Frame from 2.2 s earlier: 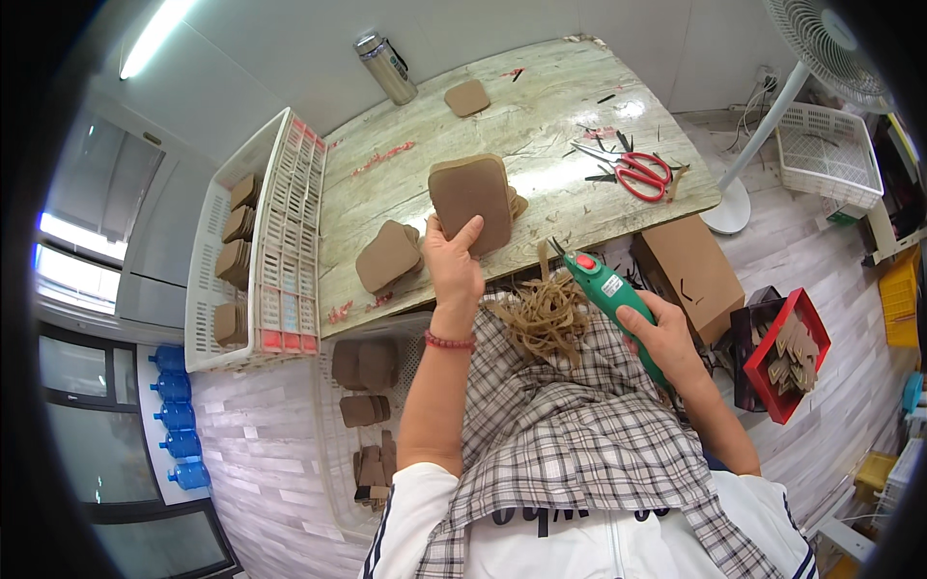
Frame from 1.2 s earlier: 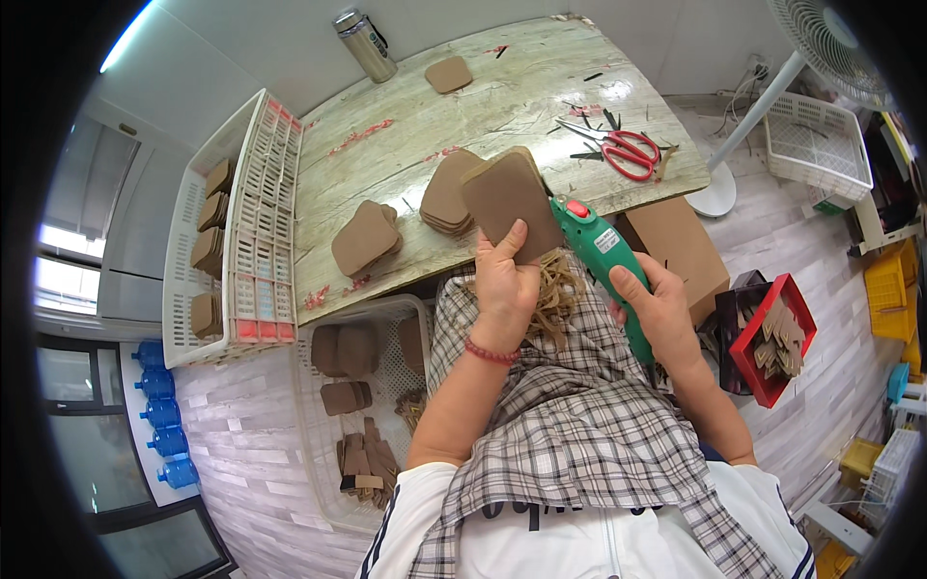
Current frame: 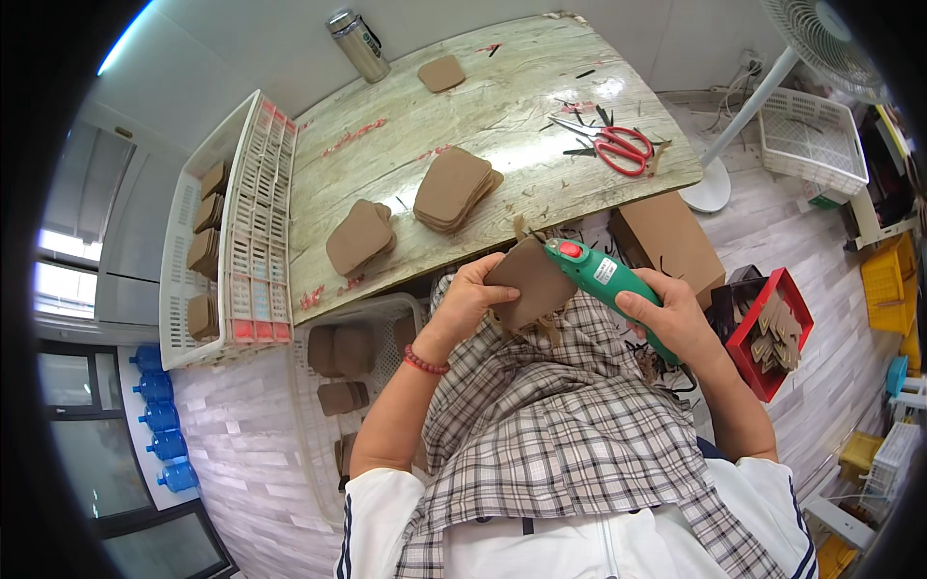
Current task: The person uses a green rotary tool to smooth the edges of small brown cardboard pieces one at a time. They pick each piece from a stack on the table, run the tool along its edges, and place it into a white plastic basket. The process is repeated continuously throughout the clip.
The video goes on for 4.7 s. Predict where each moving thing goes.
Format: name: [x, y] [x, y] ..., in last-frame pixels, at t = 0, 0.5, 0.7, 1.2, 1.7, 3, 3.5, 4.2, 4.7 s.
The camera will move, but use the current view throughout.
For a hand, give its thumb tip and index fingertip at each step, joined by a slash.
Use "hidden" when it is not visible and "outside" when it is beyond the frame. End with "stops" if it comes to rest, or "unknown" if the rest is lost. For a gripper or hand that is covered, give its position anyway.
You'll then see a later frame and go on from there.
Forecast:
green electric cutting tool: [608, 282] [603, 295] [599, 301] [588, 304] [576, 277] [586, 264] [592, 255] [611, 242] [599, 256]
brown rounded cardboard piece: [529, 281] [488, 286] [489, 295] [509, 307] [365, 236] stops
brown rounded cardboard piece: [452, 184] [452, 184] [452, 184] [452, 184] [452, 184] [457, 184] [484, 189] [502, 201] [498, 200]
left hand: [516, 293]/[524, 263] [477, 273]/[470, 259] [479, 280]/[475, 261] [500, 295]/[498, 237] [350, 237]/[332, 214] [463, 200]/[444, 180] [494, 208]/[472, 185] [508, 220]/[488, 194] [505, 217]/[487, 196]
right hand: [621, 298]/[615, 293] [618, 310]/[612, 306] [613, 317]/[608, 311] [598, 318]/[594, 312] [589, 290]/[583, 291] [594, 282]/[590, 276] [599, 274]/[593, 266] [619, 257]/[612, 256] [602, 275]/[600, 262]

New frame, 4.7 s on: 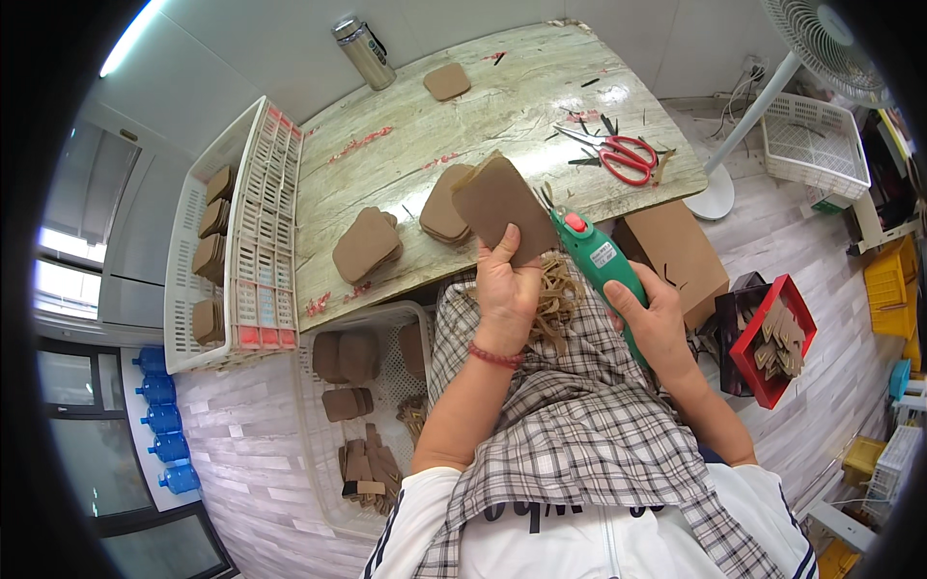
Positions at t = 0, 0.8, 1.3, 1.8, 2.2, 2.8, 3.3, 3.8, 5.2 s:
green electric cutting tool: [604, 266] [624, 263] [623, 293] [615, 298] [614, 313] [604, 318] [569, 299] [599, 291] [596, 271]
brown rounded cardboard piece: [504, 210] [520, 235] [522, 259] [529, 294] [500, 298] [516, 311] [511, 324] [367, 241] [367, 241]
brown rounded cardboard piece: [446, 201] [446, 201] [446, 201] [446, 201] [446, 201] [446, 201] [446, 201] [446, 201] [483, 194]
left hand: [511, 227]/[493, 206] [524, 249]/[515, 224] [510, 272]/[513, 242] [515, 301]/[522, 276] [488, 283]/[479, 268] [509, 298]/[505, 280] [507, 316]/[512, 243] [377, 222]/[354, 199] [492, 209]/[470, 189]
right hand: [608, 286]/[605, 272] [634, 280]/[626, 276] [637, 313]/[631, 298] [630, 314]/[622, 310] [632, 328]/[624, 324] [618, 332]/[613, 327] [583, 314]/[578, 313] [611, 304]/[607, 303] [600, 290]/[596, 280]

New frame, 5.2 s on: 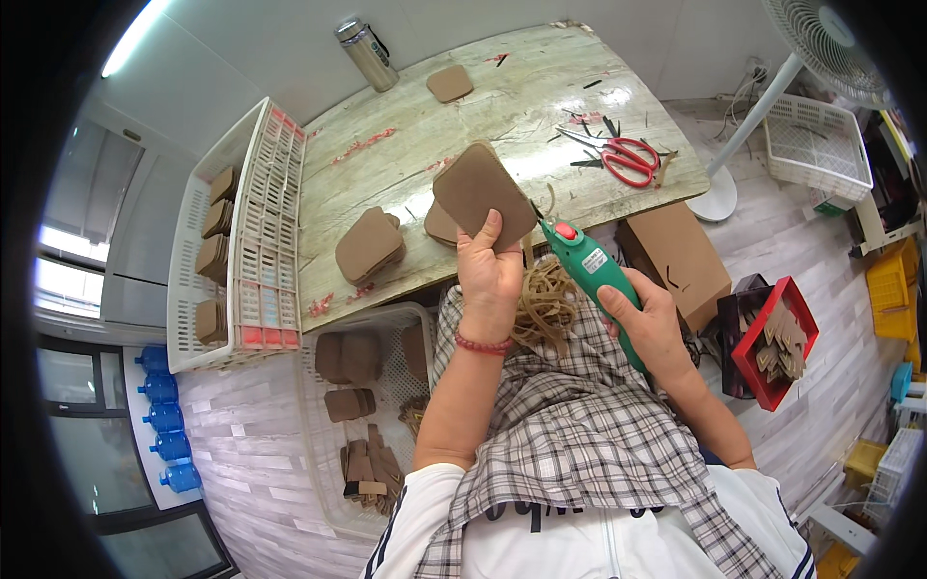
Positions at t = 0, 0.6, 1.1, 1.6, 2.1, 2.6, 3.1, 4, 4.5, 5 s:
green electric cutting tool: [597, 274] [614, 247] [629, 284] [608, 295] [606, 308] [597, 318] [578, 314] [597, 294] [598, 286] [594, 276]
brown rounded cardboard piece: [484, 197] [530, 220] [519, 251] [530, 292] [492, 299] [503, 310] [512, 329] [365, 239] stops
brown rounded cardboard piece: hidden [460, 205] [460, 205] [460, 205] [460, 205] [460, 205] [460, 205] [470, 198] [463, 202] [484, 197]
left hand: [494, 212]/[472, 191] [538, 238]/[523, 213] [510, 265]/[509, 233] [518, 304]/[526, 273] [480, 290]/[473, 274] [494, 297]/[490, 282] [509, 320]/[518, 276] [468, 215]/[433, 194] [469, 218]/[453, 203] [489, 213]/[469, 196]
right hand: [601, 292]/[597, 282] [621, 260]/[614, 258] [642, 304]/[637, 293] [621, 311]/[616, 307] [624, 319]/[617, 319] [610, 334]/[606, 326] [589, 327]/[586, 321] [610, 309]/[606, 307] [606, 302]/[602, 299] [600, 295]/[596, 286]

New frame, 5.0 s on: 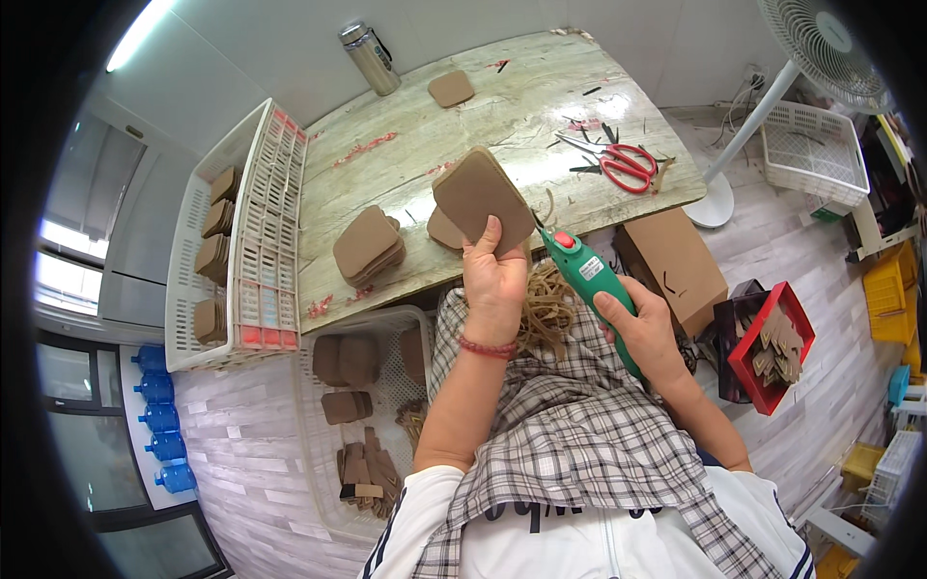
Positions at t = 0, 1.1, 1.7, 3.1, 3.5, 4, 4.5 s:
green electric cutting tool: [592, 279] [619, 280] [601, 295] [577, 314] [578, 289] [603, 291] [593, 282]
brown rounded cardboard piece: [484, 201] [514, 249] [529, 295] [510, 328] [358, 243] [365, 239] [365, 239]
left hand: [489, 217]/[470, 200] [507, 266]/[501, 235] [515, 307]/[520, 278] [512, 318]/[512, 294] [341, 241]/[331, 224] [463, 219]/[437, 202] [469, 213]/[456, 199]
right hand: [598, 297]/[594, 289] [632, 296]/[626, 294] [613, 310]/[609, 305] [587, 328]/[584, 324] [592, 302]/[585, 304] [613, 302]/[609, 305] [600, 297]/[596, 293]

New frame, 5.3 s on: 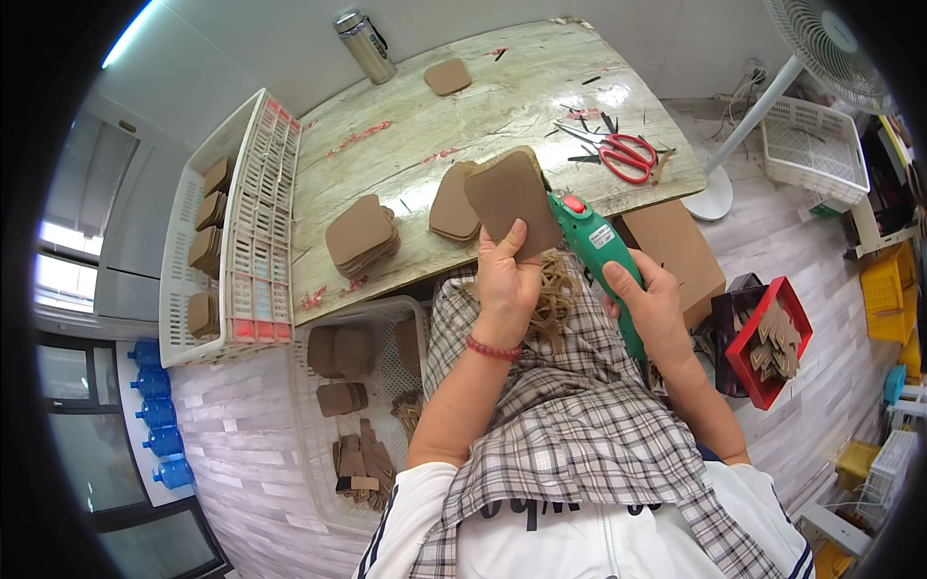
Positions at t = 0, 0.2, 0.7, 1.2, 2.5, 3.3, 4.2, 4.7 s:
green electric cutting tool: [601, 250] [610, 242] [624, 282] [609, 281] [588, 305] [597, 278] [592, 273] [595, 266]
brown rounded cardboard piece: [513, 204] [527, 216] [518, 247] [529, 283] [510, 311] [355, 233] stops
brown rounded cardboard piece: [453, 201] [453, 201] [453, 201] [453, 201] [453, 201] [453, 201] [469, 195] [495, 202]
left hand: [519, 222]/[503, 198] [533, 236]/[518, 211] [503, 262]/[505, 231] [513, 287]/[515, 262] [505, 299]/[504, 277] [397, 214]/[370, 189] [473, 206]/[456, 186] [501, 217]/[483, 194]
right hand: [607, 267]/[600, 263] [616, 257]/[609, 256] [636, 299]/[631, 291] [621, 295]/[616, 294] [601, 319]/[597, 313] [608, 295]/[604, 294] [599, 289]/[596, 283] [601, 284]/[597, 276]

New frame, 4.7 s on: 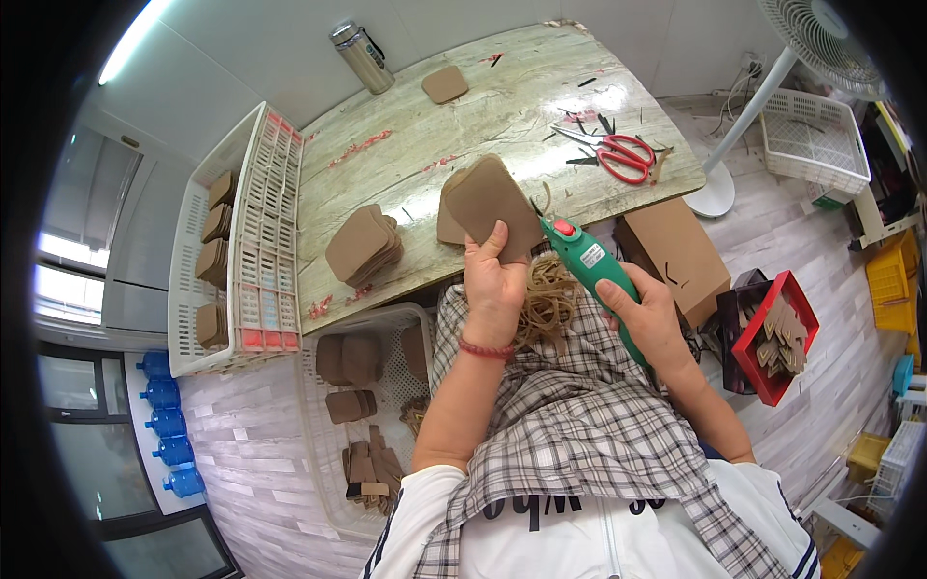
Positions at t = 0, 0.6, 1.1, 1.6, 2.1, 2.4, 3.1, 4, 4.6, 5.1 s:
green electric cutting tool: [594, 268] [614, 251] [615, 289] [605, 291] [601, 306] [598, 311] [566, 286] [594, 288] [593, 279] [595, 269]
brown rounded cardboard piece: [492, 208] [522, 237] [517, 260] [528, 292] [491, 293] [505, 304] [470, 286] [357, 239] stops
brown rounded cardboard piece: hidden [468, 208] [468, 208] [468, 208] [468, 208] [468, 208] [468, 208] [476, 205] [473, 204] [504, 216]
left hand: [501, 223]/[482, 201] [528, 252]/[517, 225] [508, 274]/[511, 240] [515, 296]/[516, 272] [481, 281]/[476, 268] [499, 292]/[497, 277] [450, 275]/[449, 249] [475, 218]/[453, 213] [478, 216]/[458, 197] [508, 229]/[490, 206]
right hand: [600, 286]/[596, 278] [625, 265]/[619, 268] [631, 308]/[627, 296] [618, 306]/[613, 303] [617, 319]/[612, 318] [611, 323]/[607, 318] [577, 302]/[572, 302] [603, 302]/[601, 302] [598, 298]/[596, 289] [602, 286]/[599, 278]

